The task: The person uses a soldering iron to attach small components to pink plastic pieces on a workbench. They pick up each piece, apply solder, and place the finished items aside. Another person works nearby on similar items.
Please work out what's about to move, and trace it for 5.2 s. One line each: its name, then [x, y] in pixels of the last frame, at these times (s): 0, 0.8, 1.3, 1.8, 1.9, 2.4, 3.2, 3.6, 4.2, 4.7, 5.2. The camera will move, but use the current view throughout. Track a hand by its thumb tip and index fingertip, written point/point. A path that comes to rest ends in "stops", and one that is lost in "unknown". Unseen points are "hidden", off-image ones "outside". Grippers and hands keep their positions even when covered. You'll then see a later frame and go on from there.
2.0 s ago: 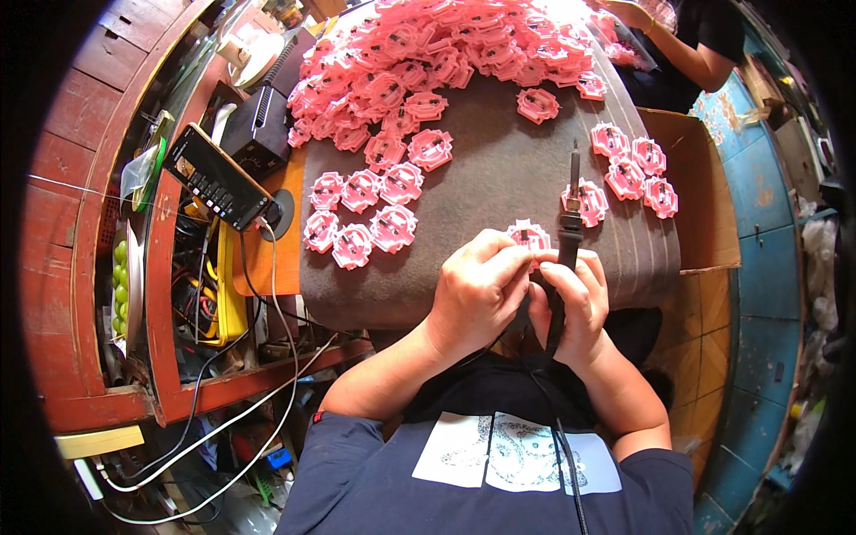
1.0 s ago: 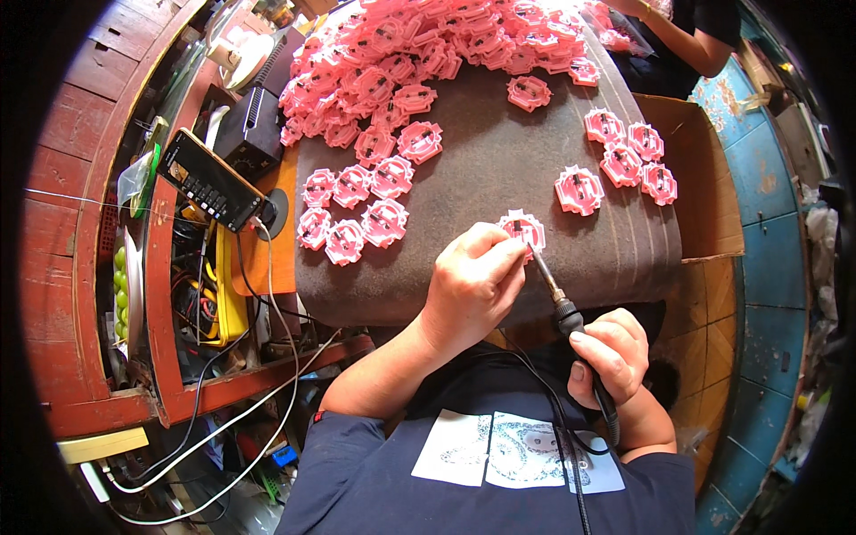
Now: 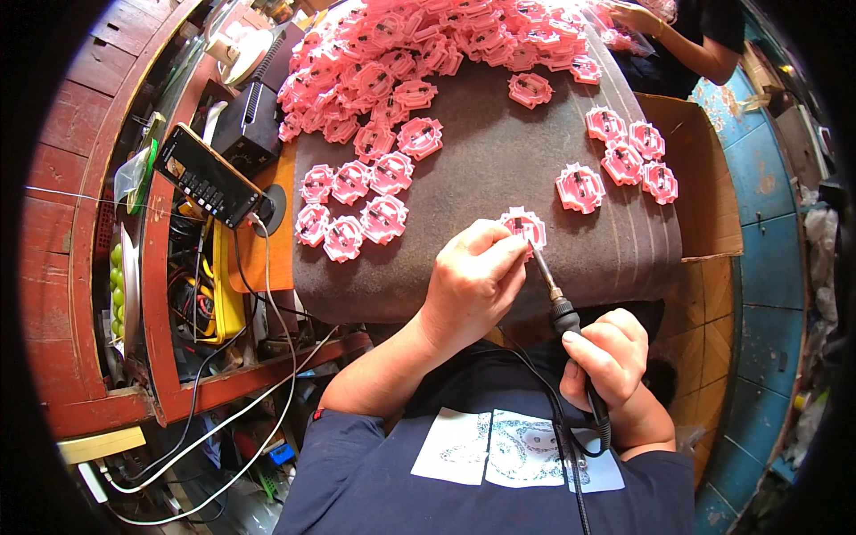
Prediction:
black soldering iron: [566, 318] [610, 248] [586, 213] [583, 207] [581, 206] [573, 206] [590, 214] [570, 213] [570, 204] [575, 230] [578, 228]
pink plastic piece: [383, 218] [383, 218] [383, 218] [383, 218] [383, 218] [383, 218] [505, 234] [515, 235] stops
right hand: [569, 351]/[567, 336] [579, 288]/[581, 273] [536, 269]/[553, 232] [532, 263]/[552, 227] [532, 261]/[551, 226] [531, 259]/[546, 226] [544, 262]/[561, 237] [532, 261]/[536, 246] [531, 258]/[541, 228] [527, 274]/[535, 262] [531, 277]/[541, 260]

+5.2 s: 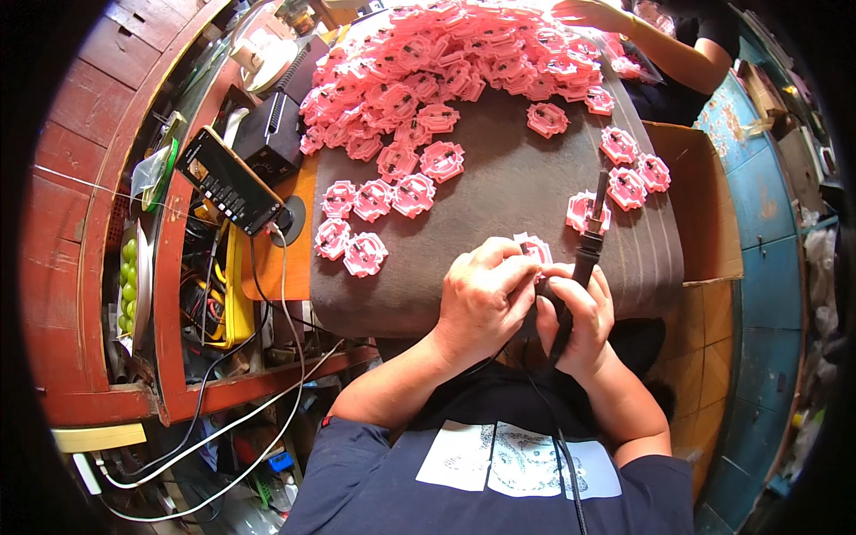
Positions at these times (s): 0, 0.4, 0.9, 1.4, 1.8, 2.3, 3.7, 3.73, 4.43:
black soldering iron: [588, 254] [614, 290] [581, 331] [577, 334] [575, 333] [576, 332] [574, 229] stops
right hand: [542, 299]/[554, 283] [573, 384]/[607, 316] [578, 373]/[582, 347] [577, 370]/[580, 351] [576, 366]/[576, 351] [578, 368]/[578, 349] [535, 287]/[552, 243] stops

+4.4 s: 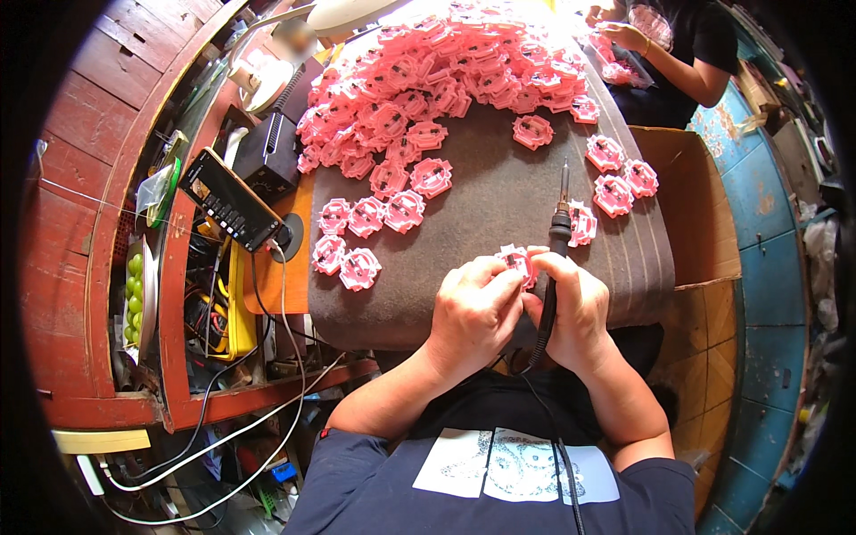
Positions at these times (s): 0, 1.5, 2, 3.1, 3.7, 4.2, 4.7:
black soldering iron: [559, 238] [562, 250] [567, 245] [575, 267] [588, 315] [567, 347] [566, 348]
pink plastic piece: [404, 211] [522, 260] [525, 264] stops
right hand: [523, 293]/[535, 254] [529, 298]/[530, 274] [533, 294]/[539, 269] [532, 313]/[542, 288] [563, 398]/[588, 332] [565, 382]/[568, 364] [566, 382]/[567, 364]

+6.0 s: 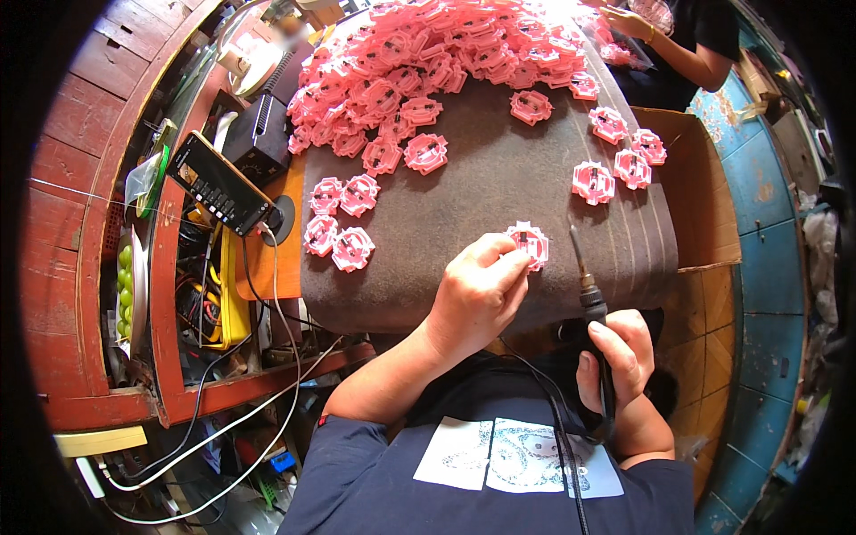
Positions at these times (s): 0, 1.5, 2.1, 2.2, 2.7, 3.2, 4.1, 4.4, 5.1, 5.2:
black soldering iron: [594, 306] [592, 222] [587, 215] [586, 201] [658, 162] [572, 215] [566, 211] [567, 209] [569, 230] [586, 238]
pink plastic piece: [527, 246] [526, 245] [523, 240] [526, 229] [639, 156] hidden hidden hidden hidden hidden
pink plastic piece: [352, 249] [352, 249] [352, 249] [351, 245] [460, 243] [510, 241] stops
left hand: [521, 272]/[529, 258] [525, 272]/[530, 255] [464, 272]/[465, 249] [410, 272]/[402, 247] [466, 277]/[461, 251] [511, 273]/[514, 249] [511, 273]/[518, 255] [512, 267]/[516, 253] stops
right hand: [578, 346]/[590, 326] [530, 274]/[559, 238] [532, 265]/[556, 226] [536, 254]/[557, 211] [613, 191]/[635, 155] [529, 268]/[538, 248] [530, 269]/[534, 243] [530, 264]/[538, 237] [522, 280]/[532, 259] [533, 295]/[549, 266]

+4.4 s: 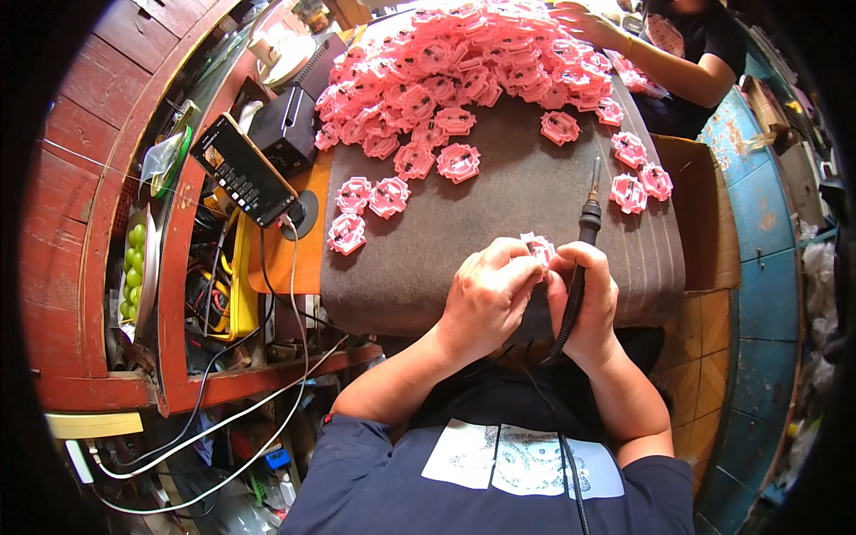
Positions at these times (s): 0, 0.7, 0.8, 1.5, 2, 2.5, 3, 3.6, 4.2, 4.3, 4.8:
black soldering iron: [588, 227] [591, 248] [606, 256] [581, 324] [576, 331] [574, 332] [576, 332] [603, 309] [605, 251] [601, 244] [592, 236]
right hand: [550, 277]/[560, 252] [542, 292]/[556, 272] [553, 307]/[572, 280] [570, 360]/[581, 342] [568, 364]/[576, 349] [568, 365]/[575, 351] [574, 363]/[581, 350] [586, 346]/[600, 327] [562, 296]/[579, 272] [553, 293]/[574, 262] [542, 285]/[565, 248]

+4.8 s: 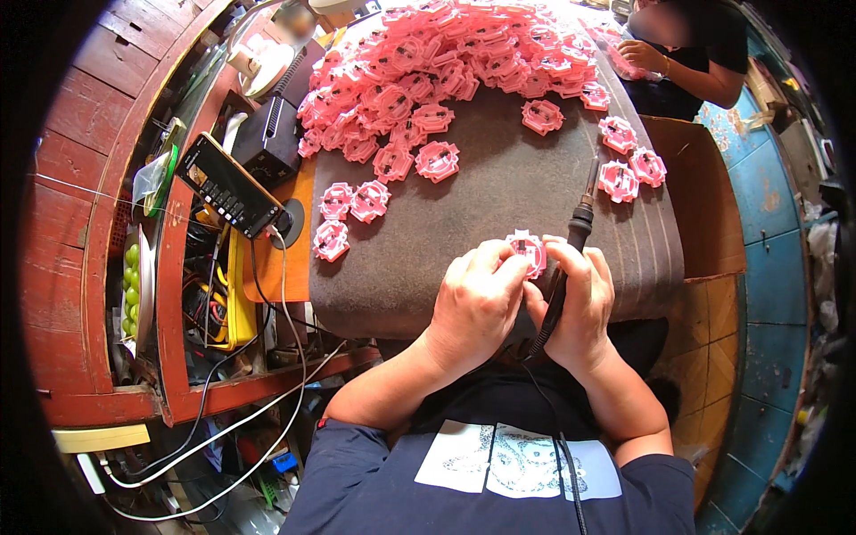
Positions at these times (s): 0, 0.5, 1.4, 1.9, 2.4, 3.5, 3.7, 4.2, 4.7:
black soldering iron: [579, 229] [576, 229] [636, 201] [571, 244] [582, 239] [573, 252] [592, 265] [567, 329] [565, 336]
pink plastic piece: [437, 160] [437, 160] [500, 235] [524, 256] stops
left hand: [520, 280]/[524, 265] [514, 274]/[517, 259] [494, 275]/[507, 229] [503, 303]/[529, 257] [521, 291]/[534, 266] [523, 278]/[529, 263] stops
right hand: [531, 282]/[550, 243] [530, 282]/[549, 245] [581, 243]/[607, 211] [524, 288]/[533, 268] [535, 284]/[548, 266] [530, 294]/[541, 277] [546, 317]/[563, 286] [558, 363]/[563, 347] [561, 368]/[560, 355]

